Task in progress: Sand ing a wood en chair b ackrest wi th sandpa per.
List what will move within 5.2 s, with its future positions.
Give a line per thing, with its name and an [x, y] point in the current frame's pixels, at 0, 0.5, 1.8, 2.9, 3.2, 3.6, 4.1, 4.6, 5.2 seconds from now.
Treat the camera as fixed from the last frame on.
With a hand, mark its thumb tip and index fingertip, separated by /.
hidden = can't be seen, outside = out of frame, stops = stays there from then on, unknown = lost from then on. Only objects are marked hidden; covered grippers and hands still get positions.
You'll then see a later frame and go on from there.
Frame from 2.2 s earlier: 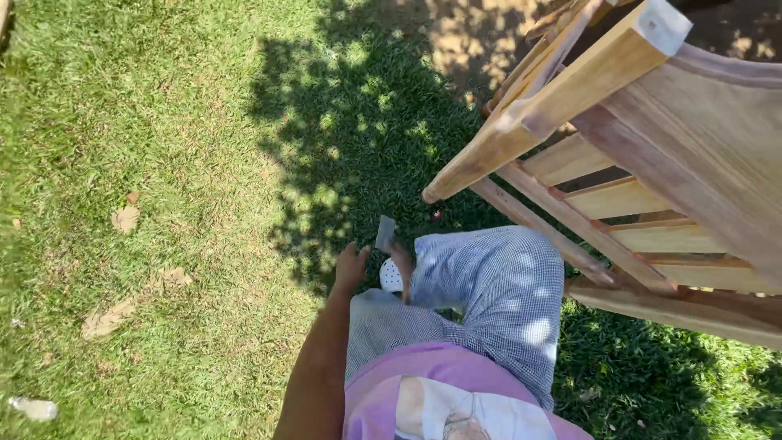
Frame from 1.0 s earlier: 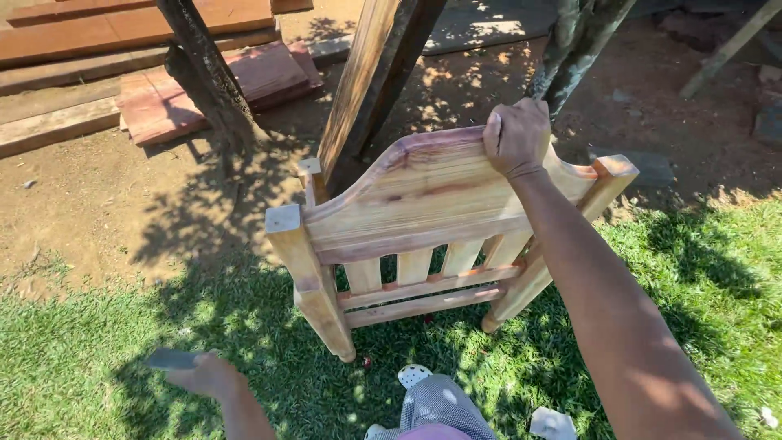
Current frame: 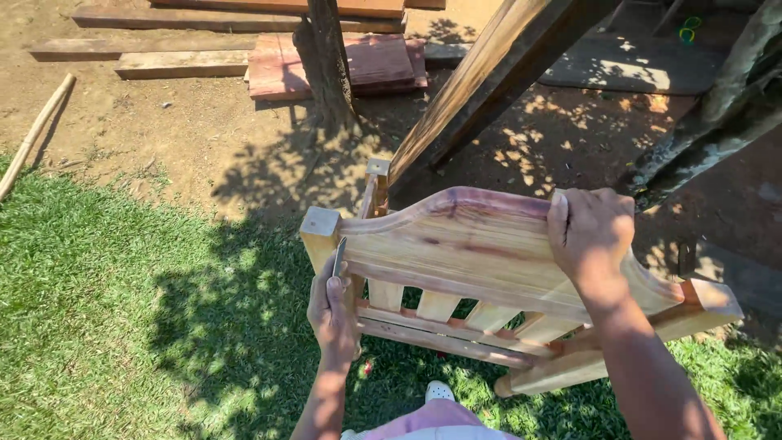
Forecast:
gray sandpaper piece: [338, 258] [407, 265] [588, 252] [468, 232] [481, 237] [452, 257] [424, 258] [496, 258] [547, 246]
wooden slatted chair backrest: [470, 281] [504, 273] [491, 278] [515, 276] [521, 275] [524, 283] [521, 278] [532, 276] [535, 269]
left hand: [331, 278]/[336, 256] [423, 281]/[395, 252] [608, 278]/[573, 242] [521, 248]/[472, 236] [528, 263]/[478, 241] [497, 276]/[437, 262] [467, 272]/[411, 260] [558, 286]/[506, 260] [584, 276]/[552, 245]
right hand: [558, 197]/[563, 207] [539, 212]/[554, 210] [642, 234]/[615, 231] unknown

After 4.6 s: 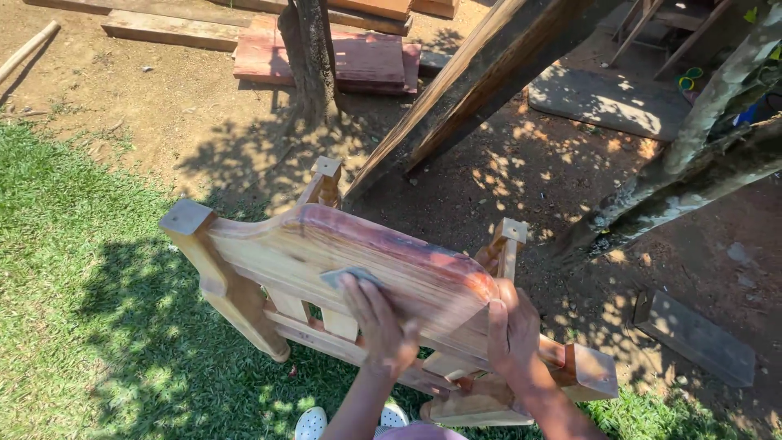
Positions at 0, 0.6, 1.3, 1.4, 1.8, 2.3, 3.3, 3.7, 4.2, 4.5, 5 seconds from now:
gray sandpaper piece: [351, 279] [406, 276] [389, 264] [396, 266] [417, 283] [428, 287] [496, 328] [439, 319] [451, 321] [460, 325] [454, 316]
wooden slatted chair backrest: [373, 306] [378, 299] [360, 284] [368, 288] [380, 299] [352, 279] [365, 273] [349, 272] [346, 272] [349, 270] [350, 265]
left hand: [412, 321]/[360, 283] [442, 315]/[406, 276] [393, 295]/[407, 272] [393, 300]/[405, 281] [330, 275]/[343, 251] [318, 232]/[313, 182] [310, 219]/[304, 176] [315, 229]/[310, 183] [313, 229]/[309, 184] [314, 227]/[309, 182] [313, 221]/[307, 176]
right hand: [498, 300]/[480, 282] [495, 294]/[482, 282] [425, 342]/[443, 300] [379, 351]/[402, 302] [361, 320]/[414, 286] [372, 291]/[437, 288] [473, 311]/[519, 334] [410, 317]/[461, 320] [442, 330]/[477, 327] [464, 326]/[482, 337] [446, 313]/[467, 323]

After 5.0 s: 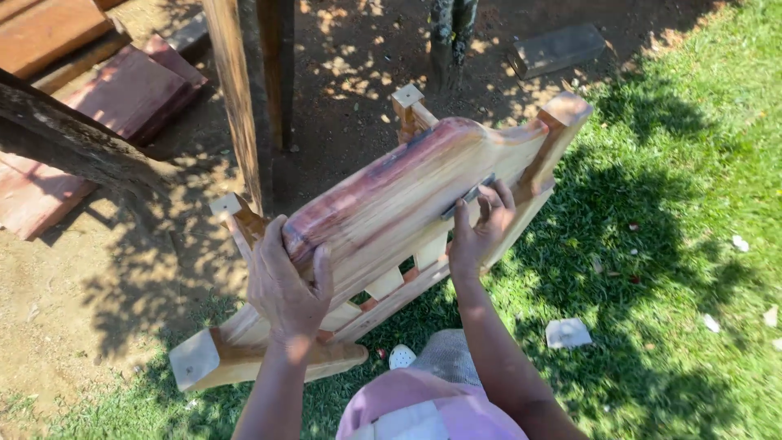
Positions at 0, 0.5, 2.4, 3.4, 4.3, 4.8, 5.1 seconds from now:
gray sandpaper piece: [469, 196] [473, 199] hidden hidden [381, 219] [404, 199] [455, 158]
wooden slatted chair backrest: [391, 238] [392, 230] [348, 245] [379, 224] [367, 238] [362, 255] [369, 247]
right hand: [461, 200]/[481, 189] [462, 210]/[485, 189] [467, 216]/[482, 173] [474, 181]/[511, 159] [360, 247]/[393, 206] [380, 234]/[418, 189] [421, 195]/[450, 155]

